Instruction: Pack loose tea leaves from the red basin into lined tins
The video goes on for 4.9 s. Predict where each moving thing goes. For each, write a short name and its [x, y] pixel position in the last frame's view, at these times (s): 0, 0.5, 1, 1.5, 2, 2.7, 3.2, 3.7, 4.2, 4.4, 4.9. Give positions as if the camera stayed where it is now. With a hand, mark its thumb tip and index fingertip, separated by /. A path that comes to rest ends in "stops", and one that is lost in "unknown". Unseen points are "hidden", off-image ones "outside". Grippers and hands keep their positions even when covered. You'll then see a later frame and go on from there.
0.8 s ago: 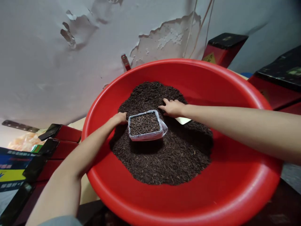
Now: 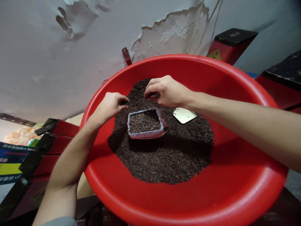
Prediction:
left hand: [128, 106]/[130, 104] [142, 118]/[142, 114] [142, 117]/[142, 116] [137, 123]/[137, 124] [135, 111]/[136, 111] [126, 119]/[127, 117] [133, 108]/[135, 105] [137, 118]/[139, 116] [137, 116]/[137, 111] [137, 113]/[137, 109] [137, 117]/[139, 109]
right hand: [148, 97]/[144, 99] [144, 116]/[143, 115] [147, 114]/[146, 117] [155, 120]/[151, 126] [155, 101]/[147, 105] [162, 112]/[159, 114] [149, 105]/[142, 105] [152, 115]/[145, 117] [148, 115]/[152, 115] [146, 114]/[151, 116] [144, 114]/[152, 117]

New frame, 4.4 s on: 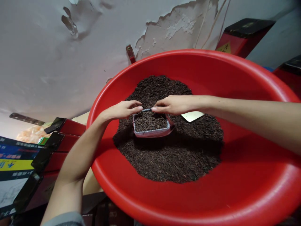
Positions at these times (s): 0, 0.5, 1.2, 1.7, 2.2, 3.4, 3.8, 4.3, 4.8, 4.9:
clear plastic liner bag: [151, 124] [152, 125] [152, 124] [151, 125] [151, 123] [147, 129] [146, 130] [153, 127] [153, 126] [152, 124]
left hand: [142, 111]/[142, 107] [142, 115]/[144, 107] [139, 123]/[144, 108] [145, 121]/[146, 108] [145, 122]/[147, 108] [137, 114]/[139, 110] [141, 118]/[142, 118] [147, 117]/[144, 106] [143, 122]/[138, 122] [142, 123]/[137, 121]
right hand: [152, 112]/[157, 114] [150, 112]/[158, 115] [156, 119]/[159, 116] [152, 123]/[152, 115] [152, 123]/[153, 114] [149, 107]/[148, 102] [145, 120]/[145, 120] [153, 121]/[145, 128] [157, 113]/[159, 115] [156, 117]/[158, 114]

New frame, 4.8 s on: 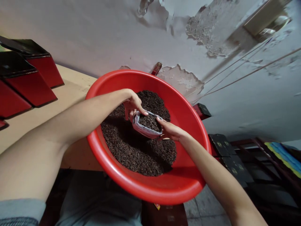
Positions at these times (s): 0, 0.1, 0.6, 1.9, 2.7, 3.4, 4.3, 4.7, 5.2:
red rectangular tea tin: [147, 129] [147, 129] [147, 131] [147, 131] [147, 131] [147, 131] [148, 133] [157, 139] [154, 141]
clear plastic liner bag: [148, 126] [150, 124] [155, 120] [160, 117] [163, 118] [153, 122] [150, 119] [154, 124] [163, 123]
left hand: [146, 118]/[141, 116] [145, 118]/[141, 115] [147, 109]/[150, 107] [141, 103]/[143, 106] [145, 119]/[148, 110] [154, 119]/[157, 122] [145, 138]/[147, 116] [163, 163]/[166, 139] [174, 142]/[167, 136]
right hand: [156, 119]/[152, 121] [155, 121]/[154, 120] [166, 117]/[168, 108] [175, 119]/[173, 118] [167, 133]/[159, 113] [148, 119]/[146, 116] [154, 114]/[152, 113] [152, 111]/[150, 112] [160, 116]/[154, 107]

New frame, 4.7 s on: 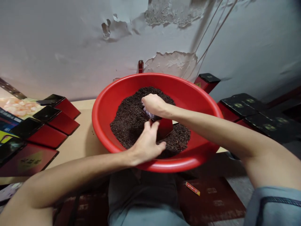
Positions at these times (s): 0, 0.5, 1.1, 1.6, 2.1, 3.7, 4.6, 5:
red rectangular tea tin: [161, 126] [157, 128] [170, 123] [156, 123] [156, 126] [161, 124] [160, 124] [159, 126]
clear plastic liner bag: [150, 114] [158, 110] [167, 104] [157, 112] [158, 115] [163, 113] [163, 114] hidden
black tin lid with shiny underside: [175, 122] [175, 122] hidden hidden hidden hidden [163, 88] [164, 109]
left hand: [165, 142]/[162, 121] [169, 121]/[164, 119] [173, 120]/[165, 105] [153, 120]/[152, 115] [148, 123]/[161, 114] [153, 122]/[159, 120] [155, 121]/[160, 120] [153, 124]/[161, 121]
right hand: [144, 104]/[145, 106] [155, 105]/[146, 100] [162, 95]/[154, 92] [156, 105]/[151, 107] [161, 118]/[161, 119] unknown

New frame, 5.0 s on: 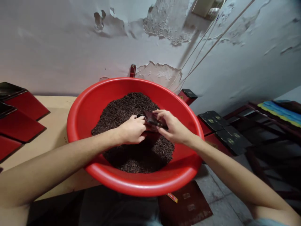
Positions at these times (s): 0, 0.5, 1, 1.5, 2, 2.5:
red rectangular tea tin: [149, 138] [140, 132] [142, 135] [140, 134] [237, 69] [199, 103]
black tin lid with shiny underside: [153, 119] [141, 122] [143, 124] [141, 128] [254, 63] [208, 95]
left hand: [143, 135]/[151, 133] [137, 110]/[137, 121] [138, 115]/[135, 120] [139, 117]/[139, 116] [245, 66]/[249, 51] [196, 107]/[194, 108]
right hand: [158, 126]/[156, 120] [141, 136]/[140, 117] [140, 137]/[140, 116] [143, 140]/[140, 116] [230, 82]/[265, 45] [201, 99]/[212, 93]

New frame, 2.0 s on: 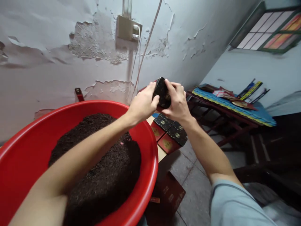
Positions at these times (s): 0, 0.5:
red rectangular tea tin: [155, 97] [153, 109]
black tin lid with shiny underside: [162, 93] [157, 102]
left hand: [156, 97]/[157, 84] [149, 117]/[148, 117]
right hand: [155, 106]/[164, 80] [153, 107]/[159, 99]

